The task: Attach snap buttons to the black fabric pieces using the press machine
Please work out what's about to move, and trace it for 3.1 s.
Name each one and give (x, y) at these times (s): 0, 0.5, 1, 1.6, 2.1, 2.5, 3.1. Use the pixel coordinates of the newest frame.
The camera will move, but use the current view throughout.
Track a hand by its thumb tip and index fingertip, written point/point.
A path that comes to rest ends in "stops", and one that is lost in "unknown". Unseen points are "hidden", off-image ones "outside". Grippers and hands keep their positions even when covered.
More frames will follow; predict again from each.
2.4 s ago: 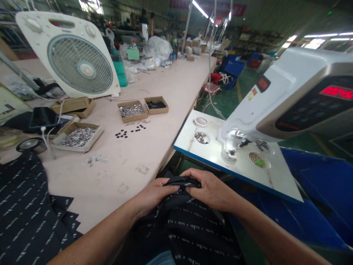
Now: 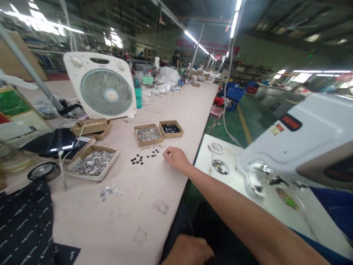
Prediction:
small metal snap part: (164, 155) outside outside outside hidden hidden hidden
right hand: (166, 156)/(165, 158) outside outside outside outside outside outside

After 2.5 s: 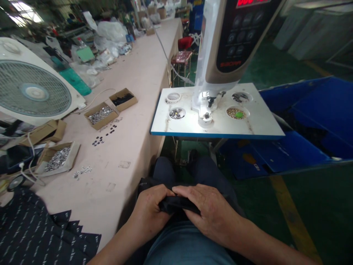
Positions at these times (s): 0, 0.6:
left hand: (171, 202)/(174, 205) (177, 207)/(174, 207)

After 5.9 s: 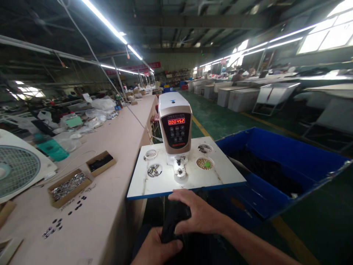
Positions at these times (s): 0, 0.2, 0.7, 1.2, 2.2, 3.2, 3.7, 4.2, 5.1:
black printed fabric piece: (175, 225) (183, 234) (182, 210) (183, 202) (187, 204) hidden hidden hidden hidden
left hand: (184, 239)/(180, 242) (186, 222)/(185, 225) (183, 181)/(184, 183) (181, 170)/(181, 172) (176, 168)/(174, 170) outside unknown
right hand: (178, 224)/(171, 196) (185, 235)/(178, 213) (183, 177)/(182, 180) (181, 165)/(181, 168) (182, 165)/(180, 167) unknown

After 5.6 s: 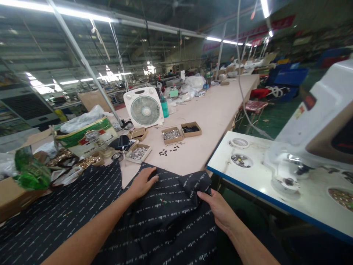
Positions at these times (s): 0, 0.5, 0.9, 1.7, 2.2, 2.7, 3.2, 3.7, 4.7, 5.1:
black printed fabric piece: (160, 221) (155, 217) (157, 217) (170, 225) (200, 260) outside outside outside (196, 214) (203, 190)
left hand: (157, 176)/(156, 169) (158, 176)/(158, 169) (156, 174)/(157, 171) (145, 164)/(146, 165) (197, 217)/(200, 198) (238, 222)/(220, 224) (207, 229)/(206, 230) (220, 249)/(221, 241) (200, 215)/(203, 216) (202, 214)/(196, 214)
right hand: (197, 191)/(194, 189) (195, 196)/(191, 195) (199, 201)/(195, 199) (218, 216)/(211, 214) (241, 218)/(231, 214) (232, 239)/(225, 217) (227, 228)/(222, 227) (224, 232)/(219, 227) (203, 196)/(199, 193) (200, 180)/(194, 176)

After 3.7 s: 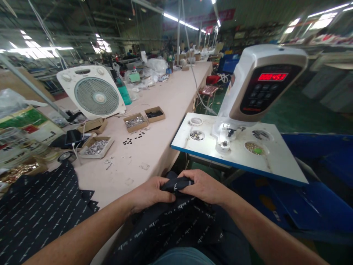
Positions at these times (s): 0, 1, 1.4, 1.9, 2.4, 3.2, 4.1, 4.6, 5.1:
black printed fabric piece: (176, 217) (162, 192) (168, 168) hidden hidden (180, 224) (181, 232) (178, 225) (176, 219)
small metal snap part: hidden hidden hidden (145, 132) (147, 133) (181, 207) (181, 210) hidden hidden
left hand: (175, 201)/(178, 197) (163, 184)/(166, 185) (164, 183)/(161, 185) unknown
right hand: (179, 189)/(176, 187) (165, 169)/(163, 168) (160, 155)/(157, 154) (146, 132)/(146, 133) (148, 134)/(148, 136) (183, 210)/(180, 203) (185, 213)/(176, 205) (179, 247)/(175, 201) (184, 216)/(177, 198)

